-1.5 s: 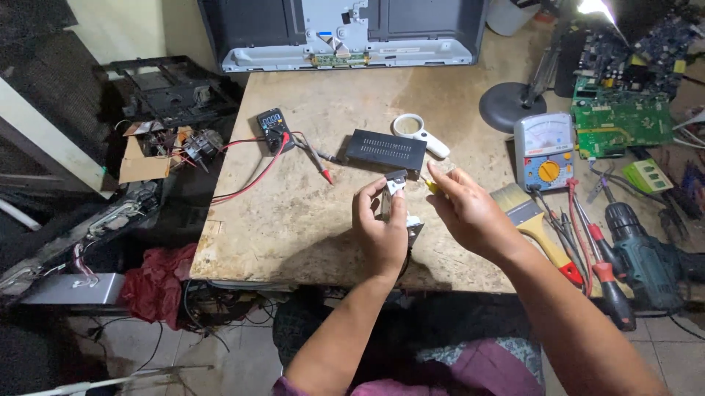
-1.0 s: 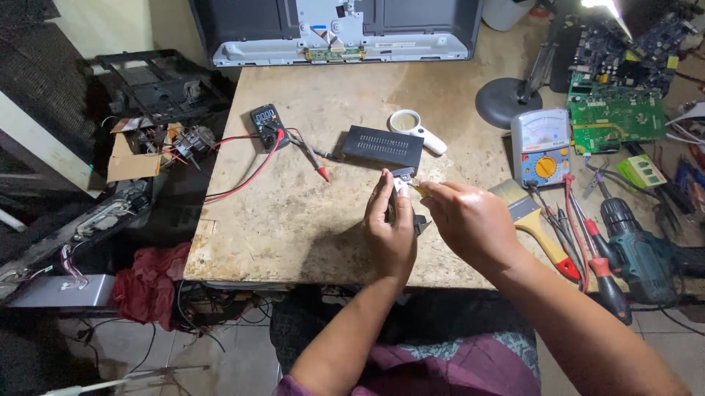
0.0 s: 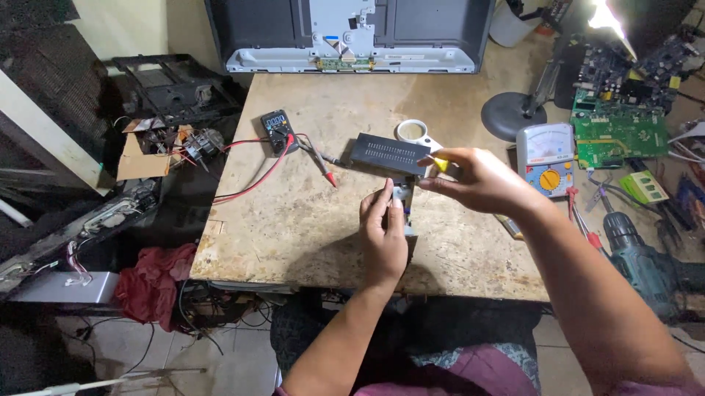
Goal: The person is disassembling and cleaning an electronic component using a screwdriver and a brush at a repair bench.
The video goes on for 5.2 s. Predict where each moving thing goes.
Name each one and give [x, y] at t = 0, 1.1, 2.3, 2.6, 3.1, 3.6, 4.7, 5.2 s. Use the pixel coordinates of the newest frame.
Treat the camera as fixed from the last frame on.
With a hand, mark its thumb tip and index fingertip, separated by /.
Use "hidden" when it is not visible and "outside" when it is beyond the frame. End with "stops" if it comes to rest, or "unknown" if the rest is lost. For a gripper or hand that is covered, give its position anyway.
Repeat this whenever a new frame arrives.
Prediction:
open device chassis with green circuit board: [401, 211] [400, 238] [356, 252] [358, 253] [362, 261] [365, 254] [389, 256] [376, 262]
narrow black plastic front panel: [412, 180] [436, 204] [406, 150] [404, 151] stops
slim grey tool with yellow tip: [445, 166] [479, 185] [457, 173] [463, 184] [470, 233] [474, 243] stops
black power cord: [398, 284] [398, 284] [398, 284] [398, 284] [398, 284] [398, 284] [398, 284] [320, 282]
left hand: [395, 204]/[390, 180] [390, 254]/[385, 210] [326, 276]/[311, 243] [328, 282]/[311, 246] [334, 286]/[315, 239] [332, 268]/[316, 223] [413, 220]/[411, 205] [322, 315]/[306, 304]
right hand: [426, 191]/[424, 175] [447, 211]/[430, 180] [432, 158]/[445, 158] [436, 169]/[449, 164] [465, 240]/[469, 212] [413, 253]/[407, 239] [366, 311]/[360, 298] [401, 297]/[384, 235]

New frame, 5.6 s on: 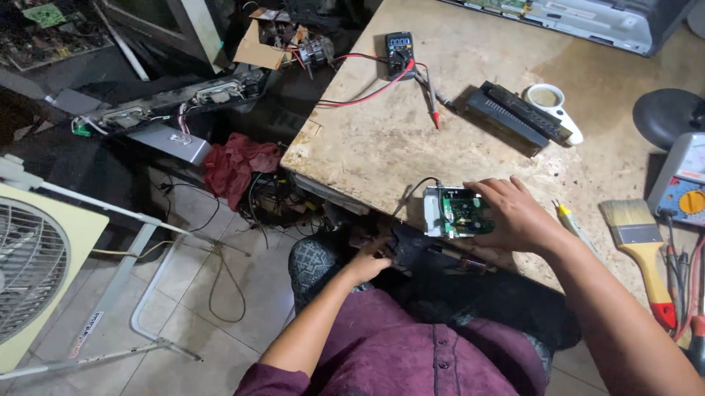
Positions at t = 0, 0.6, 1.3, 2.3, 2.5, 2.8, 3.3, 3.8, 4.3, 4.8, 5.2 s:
open device chassis with green circuit board: [458, 212] [472, 219] [468, 196] [480, 203] [479, 202] [482, 200] [479, 193] [478, 194] [472, 196] [473, 199] [475, 203]
black power cord: [399, 211] [375, 202] [353, 147] [370, 143] [368, 142] [372, 141] [369, 143] [364, 143] stops
left hand: [395, 258]/[392, 243] [338, 250]/[338, 247] [315, 124]/[311, 115] [454, 168]/[454, 158] [453, 165]/[451, 157] [452, 174]/[445, 169] [461, 218]/[448, 209] [457, 218]/[444, 214] [458, 221]/[444, 210] stops
right hand: [474, 243]/[470, 184] [486, 259]/[478, 190] [475, 227]/[478, 171] [472, 175]/[469, 174] [470, 175]/[468, 173] [471, 176]/[472, 171] [440, 197]/[462, 197] [451, 193]/[469, 194] [452, 197]/[467, 189] [458, 197]/[474, 188] [465, 187]/[479, 182]

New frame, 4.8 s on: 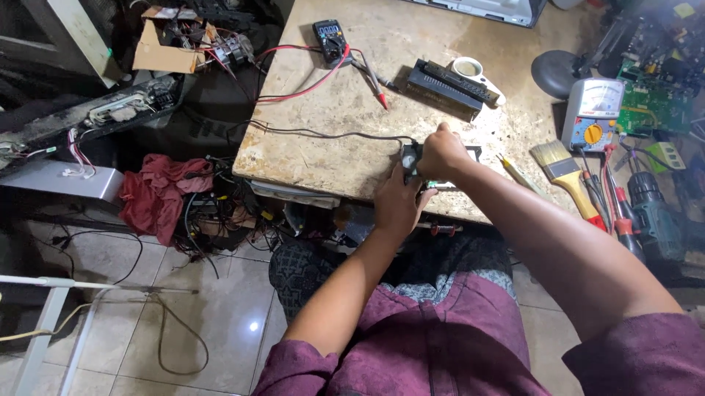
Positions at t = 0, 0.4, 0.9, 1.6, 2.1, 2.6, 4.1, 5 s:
black power cord: [319, 134] [319, 133] [323, 136] [317, 138] [313, 138] [326, 119] [332, 101] [332, 101]
left hand: [437, 185]/[422, 177] [435, 186]/[418, 179] [429, 188]/[409, 164] [411, 170]/[407, 142] [407, 169]/[406, 142] [418, 164]/[411, 138] [426, 162]/[417, 145] [421, 161]/[416, 146]
right hand: [422, 170]/[432, 159] [425, 160]/[434, 153] [419, 142]/[422, 142] [401, 137]/[405, 147] [397, 134]/[400, 144] [426, 87]/[427, 92] [641, 222]/[646, 224] [618, 258]/[636, 247]

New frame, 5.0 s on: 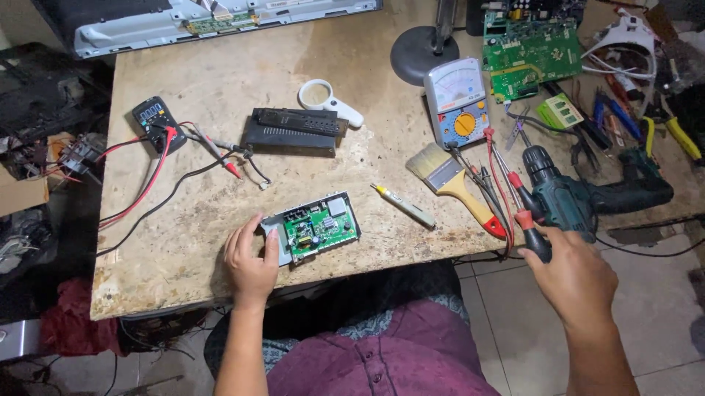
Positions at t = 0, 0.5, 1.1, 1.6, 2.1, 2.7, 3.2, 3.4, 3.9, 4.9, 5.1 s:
open device chassis with green circuit board: [311, 229] [311, 227] [295, 237] [304, 228] [306, 227] [306, 226] [306, 226] [306, 224] [305, 225] [315, 223] [312, 221]
large screwdriver with black and red handle: [525, 221] [506, 192] [466, 133] [315, 148] [306, 155] [315, 153] [320, 161] [330, 151] [307, 155] [282, 156] [275, 157]
left hand: [271, 232]/[262, 216] [275, 228]/[262, 213] [347, 237]/[345, 213] [351, 229]/[347, 217] [352, 226]/[348, 215] [353, 227]/[351, 218] [351, 226]/[351, 219] [350, 226]/[351, 220] [355, 233]/[350, 218] [351, 236]/[339, 202] [352, 237]/[338, 201]

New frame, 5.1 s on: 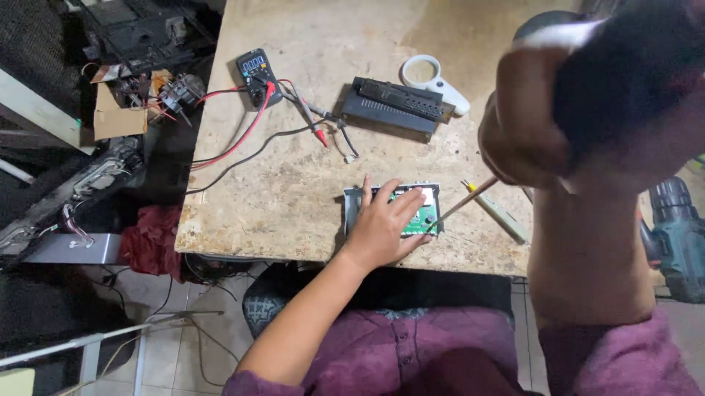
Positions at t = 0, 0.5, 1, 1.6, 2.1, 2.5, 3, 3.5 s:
large screwdriver with black and red handle: [498, 176] [542, 295] [533, 231] [525, 205] [548, 164] [517, 182] [527, 237] [532, 254]
right hand: [681, 131]/[572, 112] outside/[607, 190] outside/[591, 157] [675, 107]/[578, 94] outside/[614, 62] outside/[642, 26] outside/[694, 163] outside/[661, 194]

